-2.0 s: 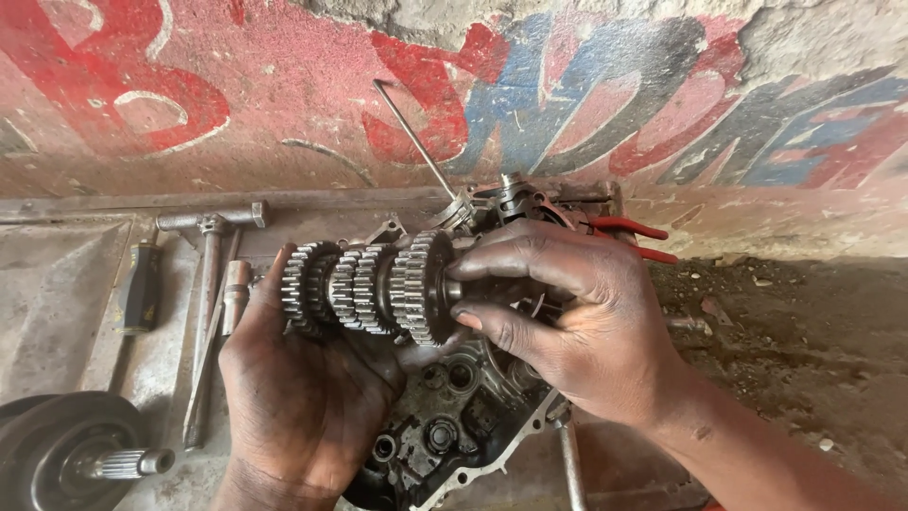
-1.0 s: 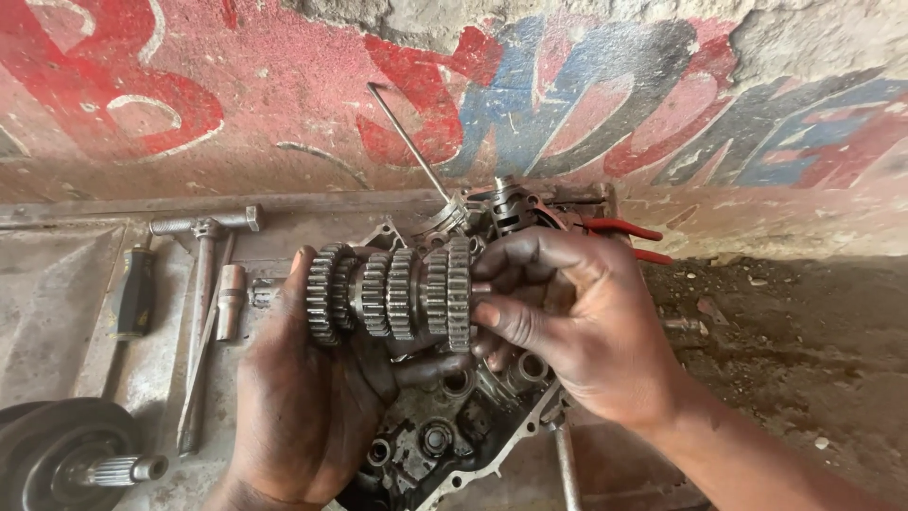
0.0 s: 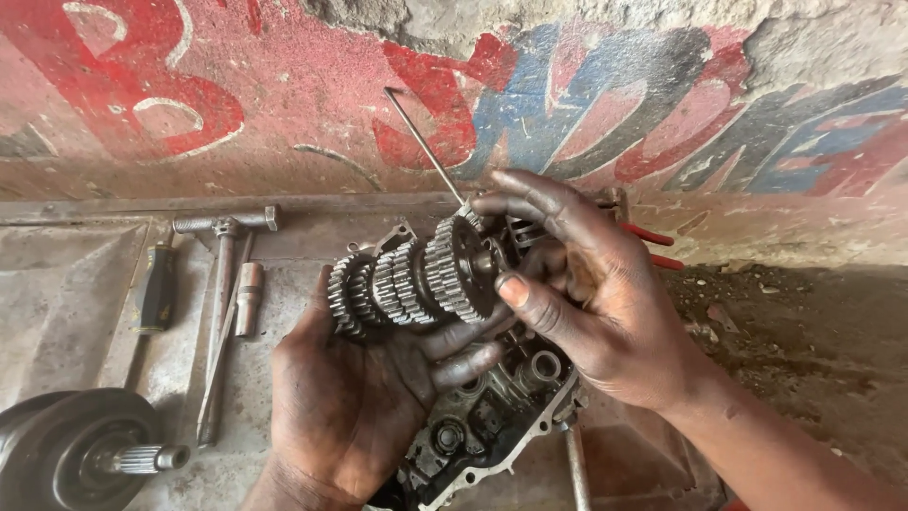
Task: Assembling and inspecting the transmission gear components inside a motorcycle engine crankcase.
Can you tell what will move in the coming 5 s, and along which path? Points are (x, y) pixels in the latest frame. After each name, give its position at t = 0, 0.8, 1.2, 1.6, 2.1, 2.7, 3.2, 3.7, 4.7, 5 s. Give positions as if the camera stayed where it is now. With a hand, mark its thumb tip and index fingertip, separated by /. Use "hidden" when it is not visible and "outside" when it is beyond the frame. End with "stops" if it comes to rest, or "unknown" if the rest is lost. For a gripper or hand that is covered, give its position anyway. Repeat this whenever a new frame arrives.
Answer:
shaft with large stacked gears: (414, 281) (417, 289) (422, 273) (393, 273) (312, 258) (395, 298) (401, 272) (477, 249) (607, 195) (596, 216)
long shaft with small gears: hidden hidden hidden hidden (435, 334) hidden hidden hidden (472, 304) (468, 299)
left hand: (345, 262)/(445, 245) (325, 261)/(432, 243) (331, 254)/(440, 234) (309, 251)/(390, 245) (234, 232)/(303, 221) (335, 253)/(396, 249) (312, 251)/(376, 242) (448, 314)/(441, 216) (470, 354)/(451, 278) (456, 342)/(454, 293)
right hand: (503, 289)/(499, 175) (488, 333)/(479, 223) (507, 299)/(497, 217) (515, 283)/(491, 217) (497, 278)/(488, 248) (478, 332)/(481, 291) (499, 290)/(484, 242) (490, 348)/(482, 206) (645, 185)/(622, 170) (613, 235)/(594, 186)

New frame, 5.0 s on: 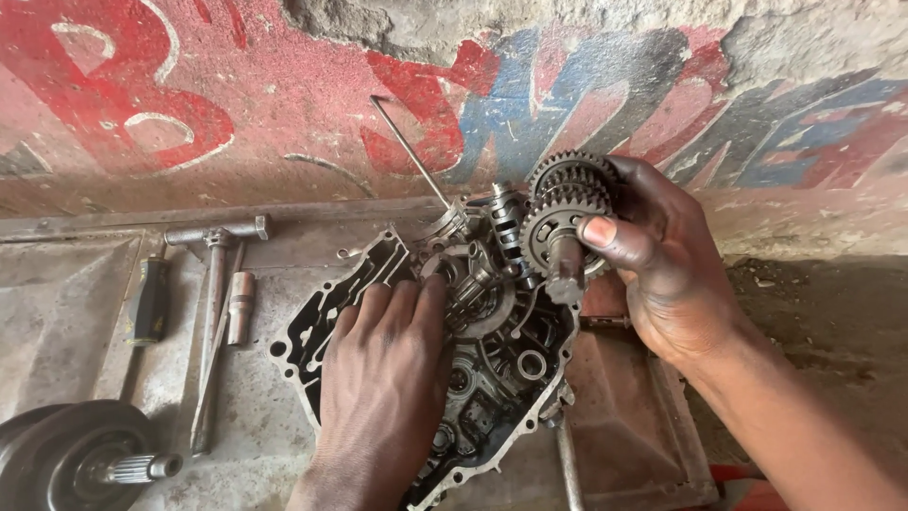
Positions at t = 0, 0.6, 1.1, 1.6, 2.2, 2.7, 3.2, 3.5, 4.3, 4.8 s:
shaft with large stacked gears: (570, 216) (572, 264) (576, 271) (571, 275) (564, 268) stops
long shaft with small gears: (454, 301) (370, 304) (314, 312) (382, 340) (378, 343) (348, 342) (313, 329) (320, 331) (345, 341) (436, 376)
single steel gear: hidden hidden (388, 329) hidden hidden hidden (391, 336) (402, 340) (430, 335) (458, 237)
left hand: (444, 344)/(441, 296) (399, 280)/(392, 256) (295, 263)/(336, 260) (348, 260)/(412, 271) (366, 292)/(400, 272) (327, 255)/(367, 271) (277, 243)/(329, 249) (288, 247)/(335, 252) (322, 258)/(372, 268) (435, 295)/(469, 273)
right hand: (588, 234)/(572, 186) (572, 330)/(573, 207) (571, 340)/(570, 201) (576, 228)/(570, 184) (439, 314)/(439, 292) (404, 363)/(381, 326) (429, 364)/(399, 348) (440, 362)/(415, 358) (393, 393)/(396, 367) (486, 246)/(463, 249)

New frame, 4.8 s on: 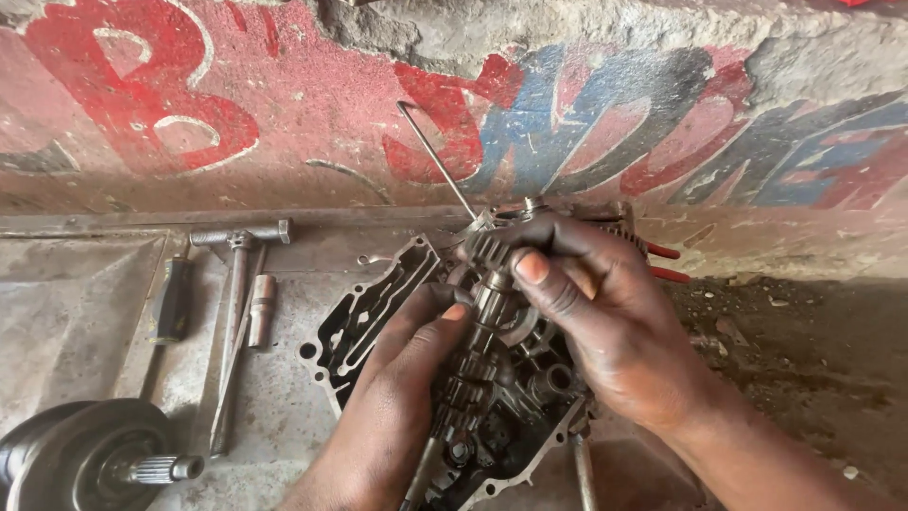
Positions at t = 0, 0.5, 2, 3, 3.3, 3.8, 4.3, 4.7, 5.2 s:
long shaft with small gears: (463, 390) (454, 394) (429, 371) (442, 399) (454, 342) (453, 339) (456, 345) (443, 375) (465, 391)
single steel gear: (492, 253) (486, 291) (462, 284) (482, 309) (495, 316) (501, 314) (505, 320) (466, 286) (489, 290)
left hand: (463, 308)/(495, 288) (456, 344)/(461, 296) (434, 316)/(437, 249) (465, 329)/(470, 297) (494, 355)/(467, 303) (496, 347)/(474, 307) (499, 350)/(472, 311) (441, 299)/(451, 248) (453, 300)/(479, 268)
right hand: (522, 263)/(496, 264) (505, 305)/(462, 255) (504, 295)/(487, 234) (520, 291)/(494, 257) (529, 299)/(496, 273) (535, 293)/(519, 269) (531, 294)/(500, 283) (510, 325)/(476, 267) (500, 310)/(494, 269)

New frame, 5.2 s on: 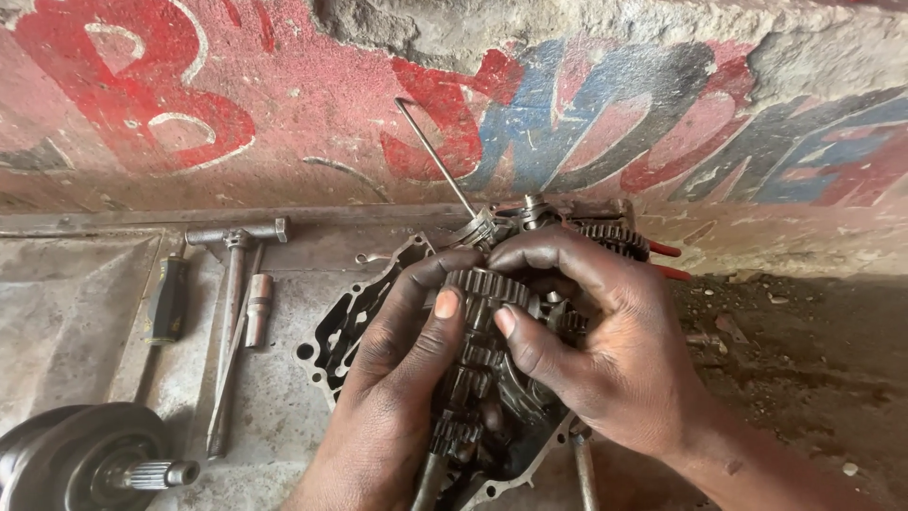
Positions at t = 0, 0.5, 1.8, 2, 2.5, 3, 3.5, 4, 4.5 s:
long shaft with small gears: (465, 390) (470, 395) (455, 400) (457, 405) (446, 394) (458, 398) (454, 395) (460, 396) (469, 387)
single steel gear: (490, 288) (499, 279) (510, 263) (518, 265) (516, 255) (493, 281) (484, 295) (485, 303) (492, 305)
left hand: (453, 298)/(479, 266) (461, 305)/(485, 260) (461, 303)/(506, 253) (470, 305)/(514, 258) (453, 291)/(513, 293) (440, 291)/(498, 276) (426, 280)/(488, 251) (441, 296)/(487, 271) (456, 337)/(494, 267)
right hand: (500, 309)/(495, 266) (516, 303)/(509, 261) (504, 298)/(495, 257) (509, 292)/(508, 275) (537, 269)/(522, 252) (503, 304)/(482, 287) (483, 323)/(485, 274) (480, 325)/(473, 272) (476, 322)/(470, 281)

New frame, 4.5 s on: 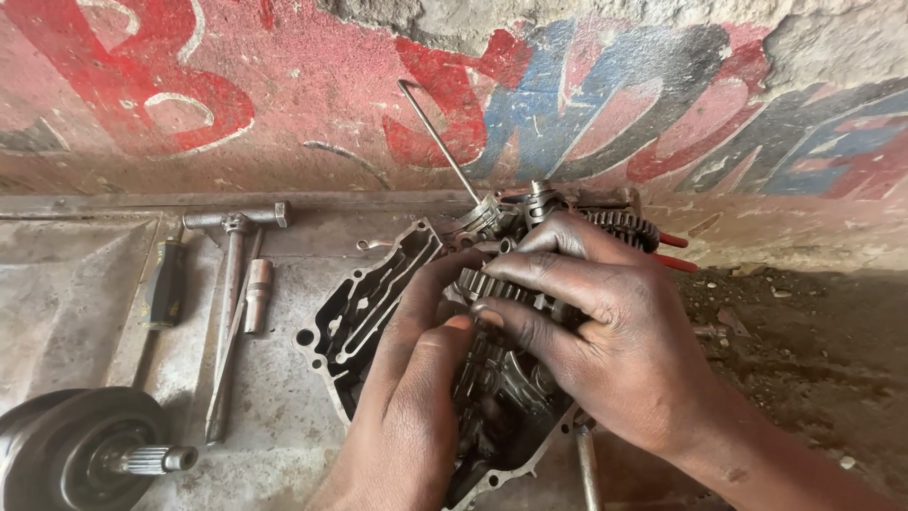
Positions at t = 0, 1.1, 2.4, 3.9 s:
long shaft with small gears: (471, 376) (458, 379) (448, 376) (444, 377)
single steel gear: (497, 292) (466, 298) (470, 308) (465, 312)
left hand: (459, 325)/(498, 253) (444, 327)/(469, 295) (439, 279)/(446, 294) (435, 278)/(440, 301)
right hand: (479, 310)/(474, 267) (497, 317)/(470, 272) (478, 329)/(473, 292) (461, 348)/(475, 303)

